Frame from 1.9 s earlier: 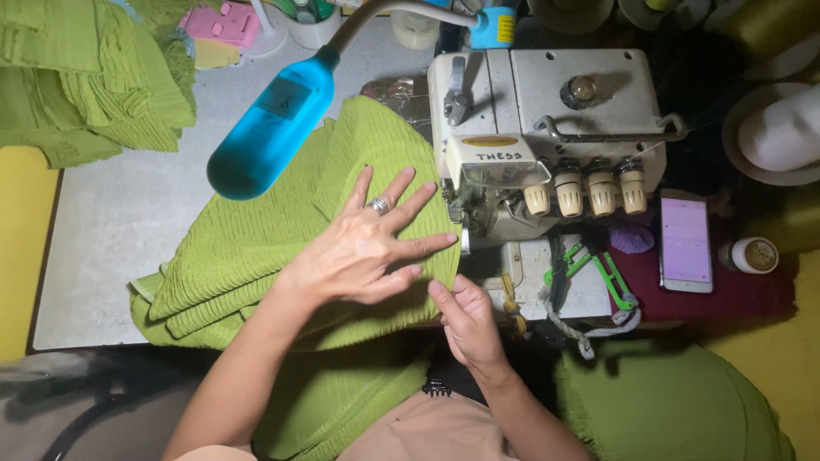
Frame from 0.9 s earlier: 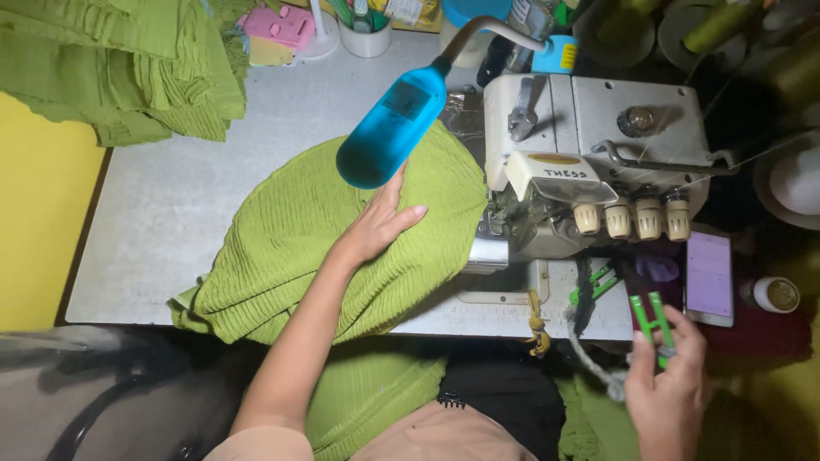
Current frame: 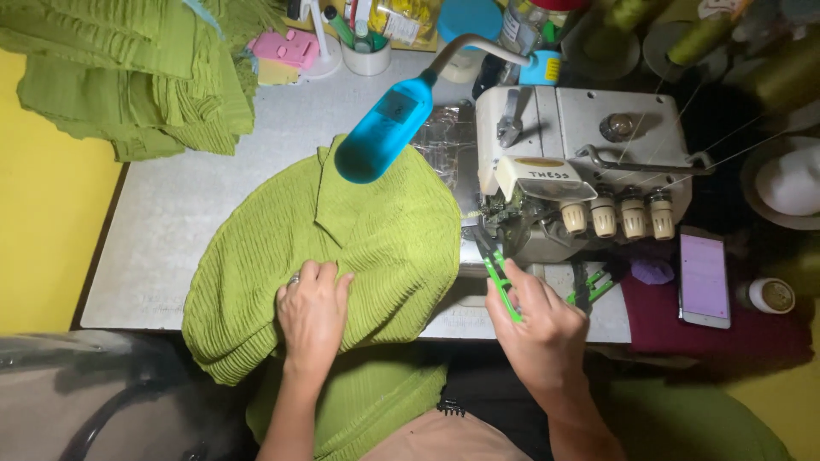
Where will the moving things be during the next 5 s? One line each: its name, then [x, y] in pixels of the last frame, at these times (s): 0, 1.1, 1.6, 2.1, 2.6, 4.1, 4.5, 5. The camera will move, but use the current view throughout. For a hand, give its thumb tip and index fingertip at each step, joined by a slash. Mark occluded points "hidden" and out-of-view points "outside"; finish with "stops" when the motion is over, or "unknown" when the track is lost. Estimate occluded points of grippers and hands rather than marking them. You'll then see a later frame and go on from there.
green ribbed fabric piece: [327, 256] hidden outside outside [197, 424] [341, 362] [348, 365] [337, 342]
green ribbed fabric piece: hidden hidden [349, 396] [346, 416] [375, 334] [428, 202] [420, 196] [430, 231]
green thread snips: [497, 271] [624, 295] [642, 302] stops
right hand: [494, 275]/[503, 262] [575, 313]/[577, 304] [386, 387]/[381, 384] [333, 400]/[348, 362] [469, 382]/[448, 324] [488, 310]/[499, 321] [484, 305]/[494, 297] [485, 285]/[491, 279]

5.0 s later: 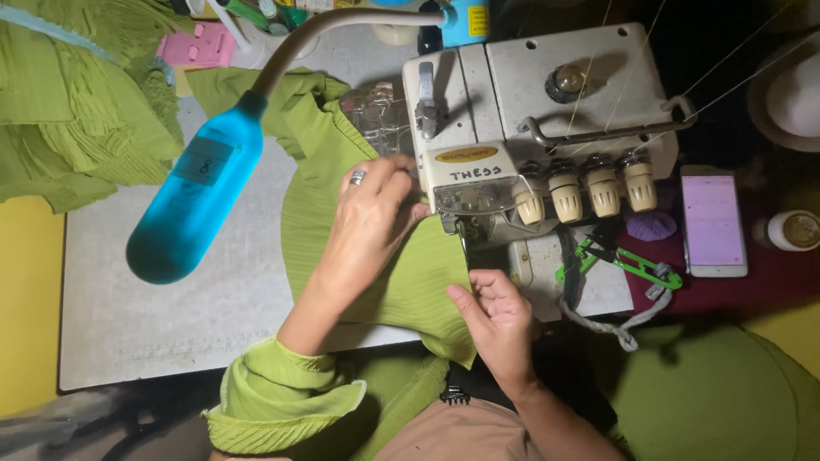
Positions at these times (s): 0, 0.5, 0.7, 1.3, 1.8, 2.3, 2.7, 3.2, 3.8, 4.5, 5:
green ribbed fabric piece: [282, 397] [297, 437] outside outside outside outside [274, 447] [270, 403] [255, 426] [244, 452] outside
green ribbed fabric piece: [378, 243] [382, 218] [378, 248] [386, 276] [361, 244] [363, 212] [340, 182] [325, 159] [340, 196] [322, 208] [366, 242]
left hand: [429, 206]/[409, 196] [391, 297]/[389, 282] [466, 425]/[456, 397] [465, 456]/[466, 433] [436, 334]/[429, 286] [436, 315]/[449, 296] [431, 279]/[427, 264] [417, 210]/[406, 193] [256, 231]/[232, 237] [235, 352]/[236, 332] [391, 409]/[402, 321]
right hand: [452, 291]/[459, 282] [445, 347]/[443, 326] [461, 372]/[452, 350] [475, 409]/[461, 365] [463, 417]/[464, 396] [445, 362]/[435, 344] [448, 301]/[444, 266] [450, 283]/[439, 255] [433, 336]/[419, 319] [358, 294]/[317, 302] [418, 354]/[390, 344]

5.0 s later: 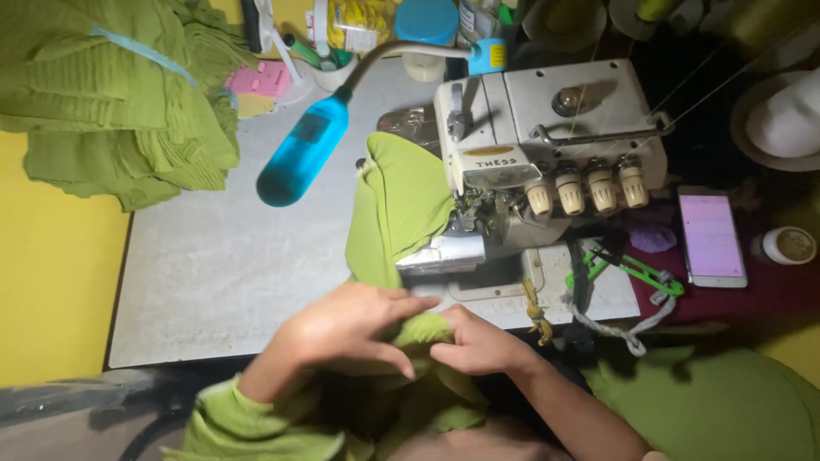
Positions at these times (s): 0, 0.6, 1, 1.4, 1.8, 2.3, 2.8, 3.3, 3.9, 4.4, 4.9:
green ribbed fabric piece: [250, 429] [274, 409] [258, 366] [297, 359] [302, 359] [316, 376] [335, 392] [310, 416] outside outside outside
green ribbed fabric piece: [397, 237] [371, 263] [412, 233] [429, 251] [420, 254] [423, 249] [401, 212] [416, 221] [419, 236] stops
left hand: [416, 377]/[427, 303] [291, 260]/[291, 255] [351, 184]/[345, 153] [435, 214]/[442, 200] [463, 238]/[443, 234] [442, 215]/[449, 225] [465, 242]/[457, 204] [473, 369]/[474, 353] [482, 380]/[477, 364] [461, 391]/[464, 378] [488, 403]/[486, 376]
right hand: [438, 344]/[413, 333] [479, 303]/[455, 281] [505, 313]/[501, 292] [488, 299]/[503, 301] [483, 318]/[502, 344] [478, 330]/[501, 328] [467, 328]/[463, 328] [467, 350]/[460, 340] [523, 341]/[475, 336] [484, 371]/[479, 345] [505, 369]/[483, 349]

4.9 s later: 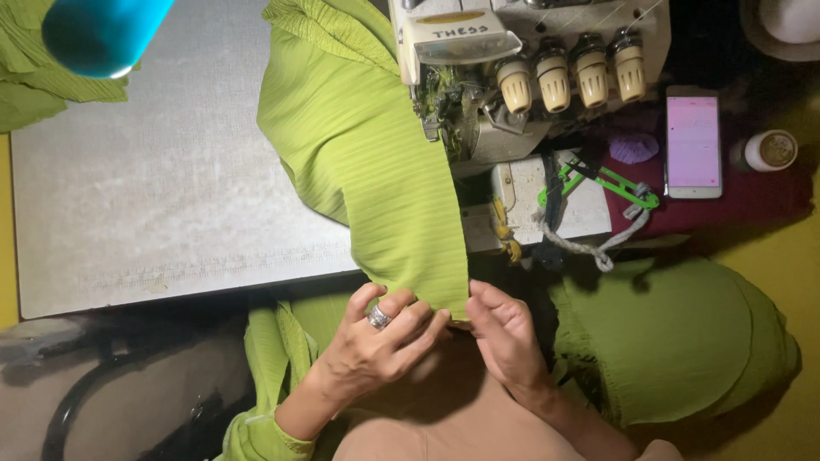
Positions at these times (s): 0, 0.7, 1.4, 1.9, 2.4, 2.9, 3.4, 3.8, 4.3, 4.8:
green ribbed fabric piece: [263, 433] [261, 371] [246, 329] [249, 290] [136, 399] outside outside [221, 427] [287, 390] [249, 380]
green ribbed fabric piece: [365, 154] [341, 105] [306, 77] [334, 80] [297, 159] [248, 231] [257, 223] [300, 276] [365, 221] [361, 228]
green thread snips: [623, 187] [623, 187] [623, 187] [593, 187] [597, 206] [281, 286] [298, 266] [607, 195] [615, 192] [615, 192]
left hand: [446, 344]/[444, 315] [410, 180]/[405, 151] [414, 158]/[395, 118] [360, 39]/outside [291, 227]/[269, 222] [168, 279]/[119, 228] [250, 300]/[152, 226] [153, 263]/[171, 253] [460, 265]/[431, 263] [399, 335]/[377, 327]
right hand: [466, 304]/[444, 283] [429, 281]/[427, 257] [434, 181]/[425, 153] [586, 191]/[587, 172] [585, 222]/[603, 187] [295, 298]/[289, 263] [306, 281]/[299, 247] [593, 196]/[610, 176] [539, 205]/[535, 197] [460, 219]/[396, 219]

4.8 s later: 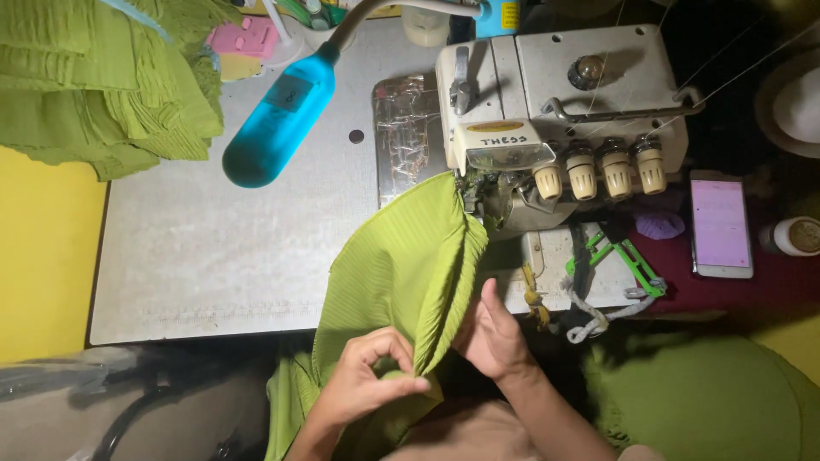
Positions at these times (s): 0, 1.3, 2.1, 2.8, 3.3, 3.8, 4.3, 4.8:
green ribbed fabric piece: [288, 416] [286, 381] [276, 381] [282, 373] [281, 376] [269, 378] stops
green ribbed fabric piece: [397, 282] [380, 253] [377, 234] [381, 224] [378, 224] stops
left hand: [426, 386]/[406, 376] [440, 252]/[467, 215] [437, 287]/[464, 251] [439, 286]/[466, 244] [441, 283]/[464, 242] [443, 281]/[463, 243] stops
right hand: [487, 279]/[429, 275] [422, 327]/[416, 319] [421, 316]/[426, 331] [421, 313]/[413, 307] [425, 307]/[416, 297] [438, 299]/[431, 287] [436, 296]/[430, 284] [439, 291]/[434, 276]

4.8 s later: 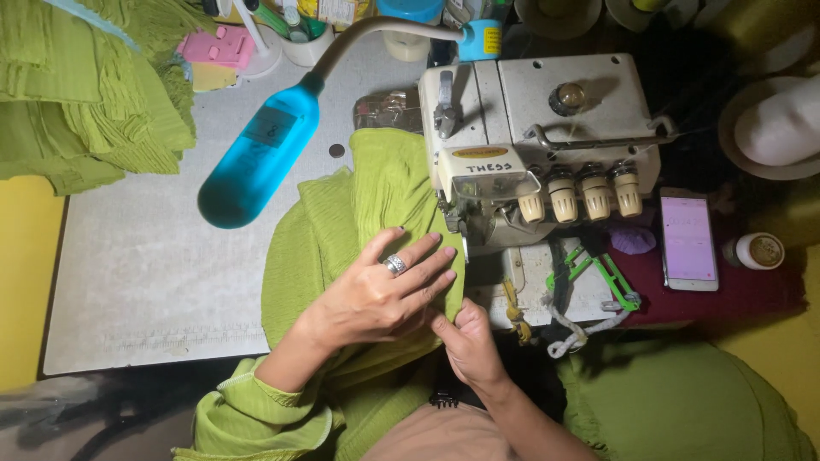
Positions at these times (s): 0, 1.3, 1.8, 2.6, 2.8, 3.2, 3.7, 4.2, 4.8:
green ribbed fabric piece: [256, 416] [195, 433] [256, 414] [248, 423] [249, 422] [246, 423] [248, 427] [245, 434] [247, 417]
green ribbed fabric piece: [359, 243] [298, 285] [289, 275] [287, 269] [288, 267] [292, 265] [311, 268] [332, 263] [348, 259]
left hand: [435, 300]/[451, 273] [114, 266]/[50, 222] [431, 290]/[456, 267] [437, 307]/[454, 273] [433, 313]/[454, 281] [428, 320]/[451, 281] [438, 300]/[460, 250] [432, 319]/[450, 286] [427, 276]/[423, 207]
right hand: [426, 311]/[421, 296] [416, 324]/[411, 301] [418, 324]/[413, 317] [420, 324]/[415, 321] [420, 325]/[418, 318] [415, 320]/[417, 318] [417, 325]/[412, 303] [409, 330]/[409, 306] [411, 342]/[409, 306]

